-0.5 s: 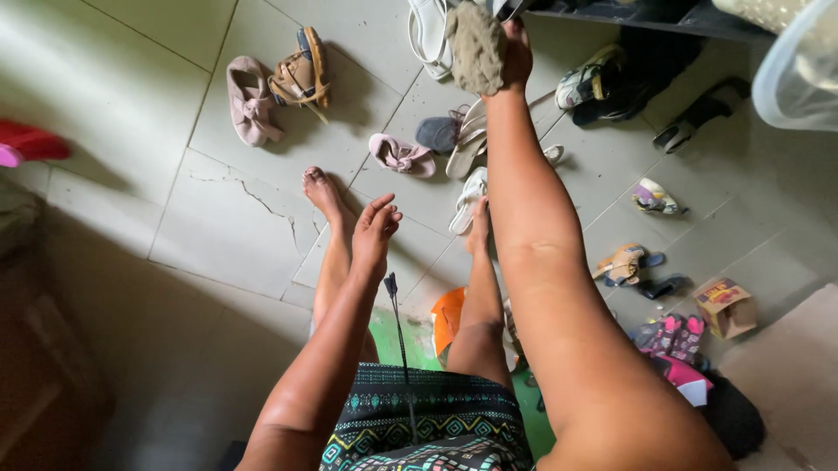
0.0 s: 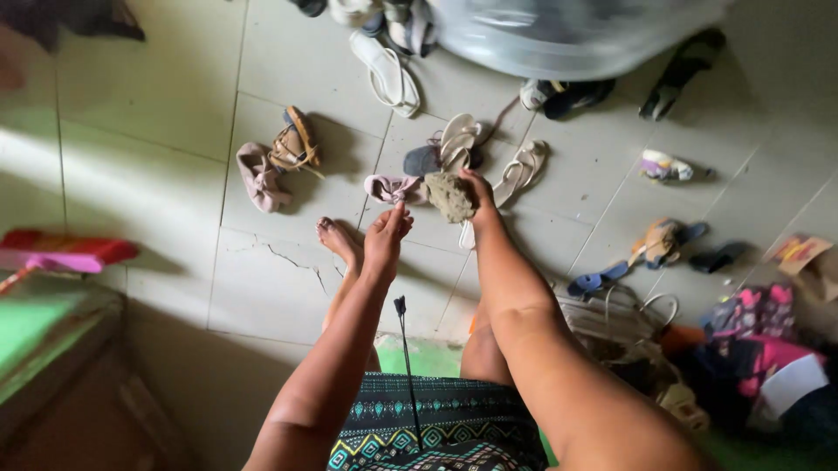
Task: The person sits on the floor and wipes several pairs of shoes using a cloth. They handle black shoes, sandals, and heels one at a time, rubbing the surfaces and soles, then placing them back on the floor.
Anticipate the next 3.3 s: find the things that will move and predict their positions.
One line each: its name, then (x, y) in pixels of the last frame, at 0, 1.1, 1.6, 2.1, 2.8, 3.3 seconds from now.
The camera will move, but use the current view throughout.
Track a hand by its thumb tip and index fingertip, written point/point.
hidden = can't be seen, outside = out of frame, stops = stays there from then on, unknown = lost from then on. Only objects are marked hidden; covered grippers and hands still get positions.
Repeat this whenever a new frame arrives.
olive-beige cloth: (448, 196) (617, 257) (644, 207) (680, 198) (602, 307) (554, 316)
black sandal with silver straps: hidden hidden hidden (699, 176) (596, 219) (492, 213)
left hand: (400, 207)/(407, 216) (639, 256)/(638, 249) (653, 230)/(649, 225) (638, 230)/(631, 227) (577, 231)/(590, 239) (471, 239)/(484, 239)
right hand: (460, 164)/(461, 166) (633, 239)/(639, 232) (662, 190)/(674, 183) (704, 181)/(713, 181) (601, 274)/(601, 271) (553, 281)/(565, 255)

